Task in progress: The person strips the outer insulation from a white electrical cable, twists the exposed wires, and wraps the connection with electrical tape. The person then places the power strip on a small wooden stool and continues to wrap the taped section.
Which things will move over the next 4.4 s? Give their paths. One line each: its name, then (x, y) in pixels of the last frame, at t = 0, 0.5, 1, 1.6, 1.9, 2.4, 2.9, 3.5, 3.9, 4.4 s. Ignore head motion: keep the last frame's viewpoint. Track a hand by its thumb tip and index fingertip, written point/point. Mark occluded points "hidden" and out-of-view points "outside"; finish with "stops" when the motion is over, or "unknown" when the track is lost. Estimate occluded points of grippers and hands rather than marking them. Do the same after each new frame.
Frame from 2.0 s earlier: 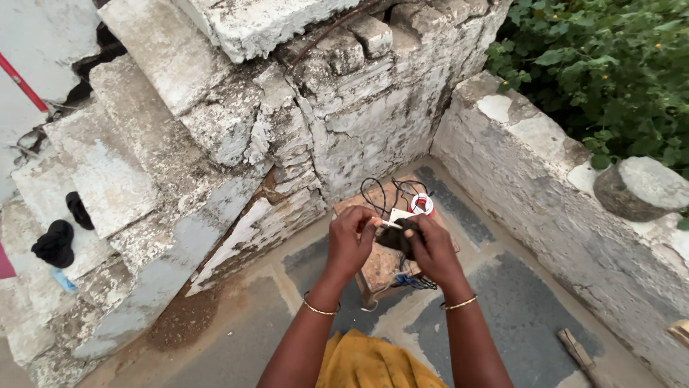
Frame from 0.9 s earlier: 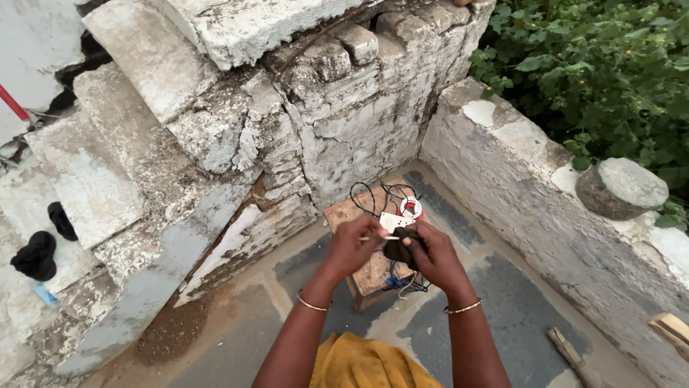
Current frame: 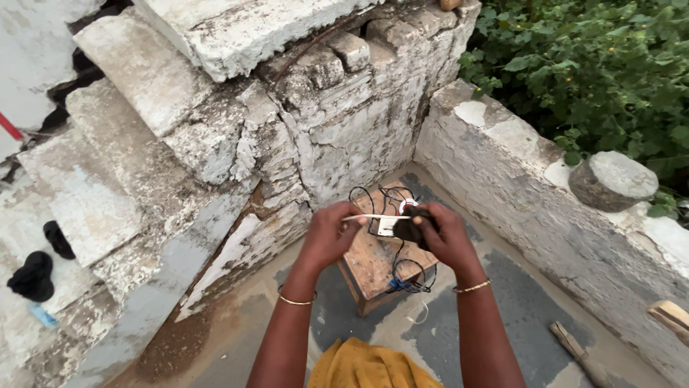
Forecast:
white cable: (377, 217) (368, 201) (343, 205) (316, 206) (309, 206) (311, 199) (313, 202) (308, 208) (324, 212) (328, 204)
dark cloth: (410, 228) (411, 215) (368, 211) (337, 208) (354, 202) (368, 195) (367, 195) (362, 199) (337, 207) (347, 201)
left hand: (364, 218)/(360, 218) (342, 202)/(340, 201) (351, 205)/(348, 204) (311, 205)/(309, 212) (303, 209)/(304, 214) (296, 203)/(295, 209) (307, 206)/(307, 211) (303, 201)/(295, 220) (334, 209)/(326, 217) (325, 200)/(319, 210)
right hand: (416, 217)/(415, 210) (410, 207)/(409, 197) (363, 211)/(361, 200) (337, 208)/(336, 201) (350, 199)/(353, 195) (371, 191)/(368, 184) (370, 191)/(366, 184) (357, 200)/(356, 193) (339, 211)/(334, 203) (349, 204)/(342, 197)

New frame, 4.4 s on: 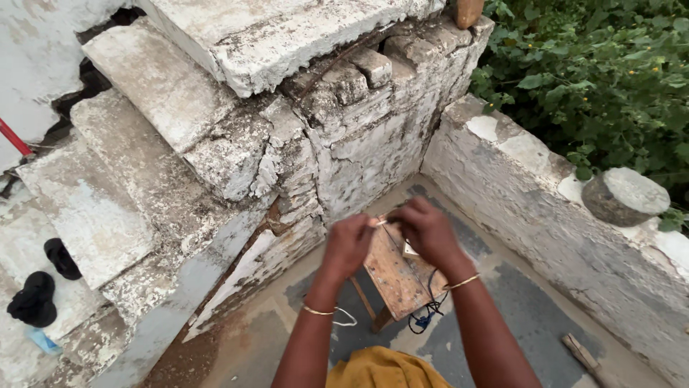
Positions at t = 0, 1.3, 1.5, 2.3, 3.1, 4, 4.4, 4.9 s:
white cable: (377, 223) (379, 220) (377, 237) (378, 299) (382, 307) (362, 230) (364, 232) (356, 229)
dark cloth: (397, 221) (407, 212) (387, 224) (381, 245) (376, 250) (377, 250) (377, 253) (384, 258)
left hand: (374, 219)/(365, 229) (376, 233)/(376, 234) (390, 246)/(387, 246) (369, 229)/(364, 231) (363, 225)/(360, 229) (344, 217)/(345, 219) (359, 232)/(364, 227) (330, 221)/(334, 220)
right hand: (399, 224)/(392, 217) (434, 206)/(414, 202) (402, 214)/(392, 208) (376, 240)/(377, 228) (374, 235)/(381, 238) (374, 243)/(380, 240) (377, 241)/(384, 240) (378, 247)/(383, 245)

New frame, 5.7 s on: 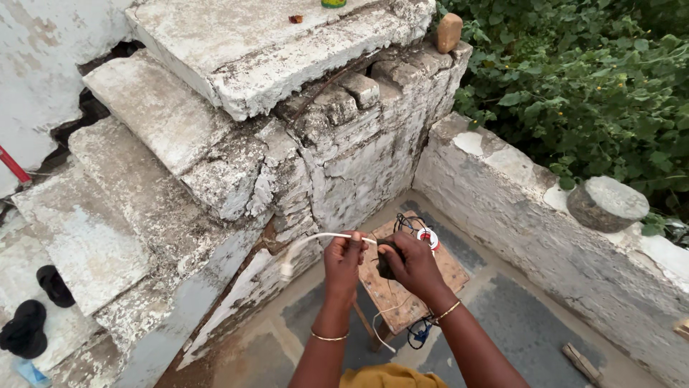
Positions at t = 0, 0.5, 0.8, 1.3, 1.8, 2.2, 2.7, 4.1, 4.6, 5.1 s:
white cable: (347, 236) (357, 236) (376, 243) (410, 224) (425, 212) (424, 205) (410, 204) (404, 212) (401, 211) (394, 206)
dark cloth: (386, 260) (402, 259) (421, 264) (451, 237) (477, 224) (490, 218) (483, 218) (465, 231) (471, 235) (468, 237)
left hand: (356, 236)/(361, 238) (352, 232)/(355, 235) (376, 236)/(382, 238) (405, 223)/(410, 233) (414, 211)/(416, 214) (385, 204)/(390, 204) (397, 203)/(398, 203) (430, 215)/(427, 216) (426, 217)/(421, 217) (414, 205)/(410, 207)
right hand: (381, 251)/(387, 249) (393, 250)/(399, 247) (414, 258)/(415, 250) (442, 236)/(443, 230) (469, 222)/(471, 214) (480, 215)/(483, 208) (473, 214)/(475, 208) (459, 233)/(458, 224) (465, 232)/(462, 225) (460, 238)/(461, 231)

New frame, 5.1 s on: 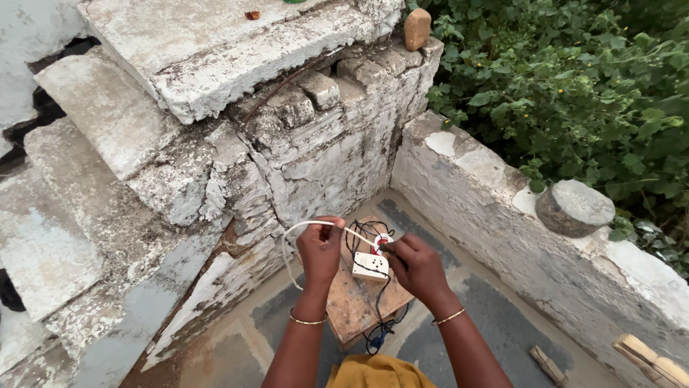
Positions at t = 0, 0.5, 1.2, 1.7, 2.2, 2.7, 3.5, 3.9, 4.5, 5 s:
white cable: (321, 222) (326, 229) (328, 233) (328, 236) (332, 241) (334, 238) (334, 235) (327, 230) (316, 234) (319, 261)
dark cloth: (394, 255) (390, 257) (395, 258) (392, 258) (386, 260) (386, 257) (381, 267) (381, 272) (352, 255) (350, 269)
left hand: (342, 221)/(339, 222) (367, 240)/(358, 235) (355, 236)/(354, 235) (355, 240)/(352, 239) (371, 246)/(367, 245) (373, 247)/(366, 246) (373, 258)/(364, 252) (357, 246)/(350, 240) (344, 240)/(340, 238) (311, 255)/(317, 259)
right hand: (386, 256)/(387, 249) (384, 250)/(384, 244) (388, 248)/(393, 246) (387, 254)/(385, 246) (383, 256)/(384, 244) (383, 258)/(386, 251) (379, 271)/(383, 262) (381, 268)/(384, 262) (351, 260)/(350, 245) (343, 262)/(356, 269)

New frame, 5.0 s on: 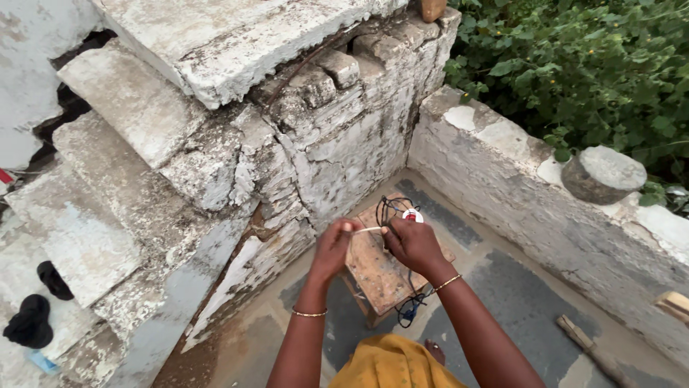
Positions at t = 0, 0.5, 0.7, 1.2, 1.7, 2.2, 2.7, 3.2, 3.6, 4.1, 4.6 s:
white cable: (358, 231) (356, 233) (358, 253) (341, 299) (323, 232) (350, 302) (318, 240) (320, 237) (325, 232) (318, 226) (316, 226)
dark cloth: (391, 236) (389, 224) (361, 228) (350, 251) (344, 263) (341, 256) (335, 271) (341, 264) (344, 257) (356, 251) (356, 247)
left hand: (350, 225)/(355, 229) (352, 244)/(356, 245) (359, 254)/(361, 253) (326, 238)/(324, 233) (304, 228)/(305, 227) (325, 231)/(325, 232) (281, 221)/(290, 221) (301, 226)/(310, 228) (317, 229)/(324, 234) (282, 226)/(288, 227) (287, 220)/(295, 222)
right hand: (384, 230)/(396, 236) (416, 209)/(398, 209) (385, 217)/(370, 216) (352, 231)/(344, 233) (343, 244)/(346, 257) (338, 237)/(344, 248) (339, 256)/(349, 262) (340, 249)/(351, 255) (344, 240)/(355, 247) (354, 235)/(362, 244) (352, 232)/(361, 239)

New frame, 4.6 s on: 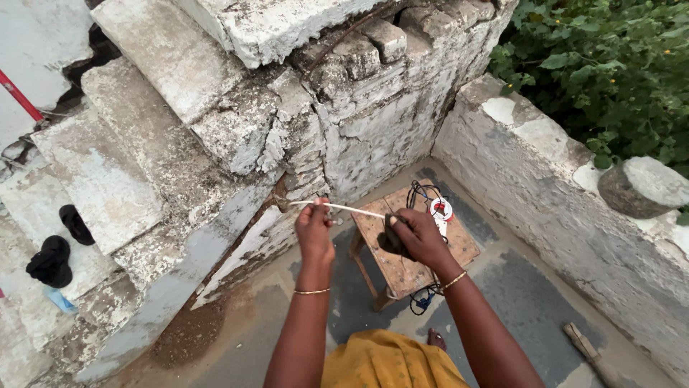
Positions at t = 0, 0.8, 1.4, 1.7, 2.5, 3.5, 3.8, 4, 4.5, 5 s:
white cable: (351, 209) (344, 207) (341, 206) (343, 206) (329, 205) (316, 209) (334, 218) (361, 222) (349, 291) (360, 221)
dark cloth: (392, 237) (389, 236) (394, 235) (399, 237) (398, 238) (396, 242) (399, 241) (399, 241) (393, 245) (427, 219)
left hand: (321, 199)/(328, 202) (337, 203)/(341, 209) (343, 205)/(348, 209) (325, 201)/(332, 203) (325, 204)/(331, 206) (324, 205)/(333, 209) (329, 212)/(336, 226) (335, 213)/(339, 228) (372, 235)/(370, 234) (357, 222)/(357, 223)
right hand: (391, 221)/(398, 230) (389, 219)/(396, 229) (393, 219)/(400, 227) (398, 222)/(401, 229) (397, 222)/(402, 231) (396, 227)/(401, 235) (401, 225)/(406, 234) (398, 226)/(404, 234) (387, 239)/(392, 239) (437, 215)/(434, 206)

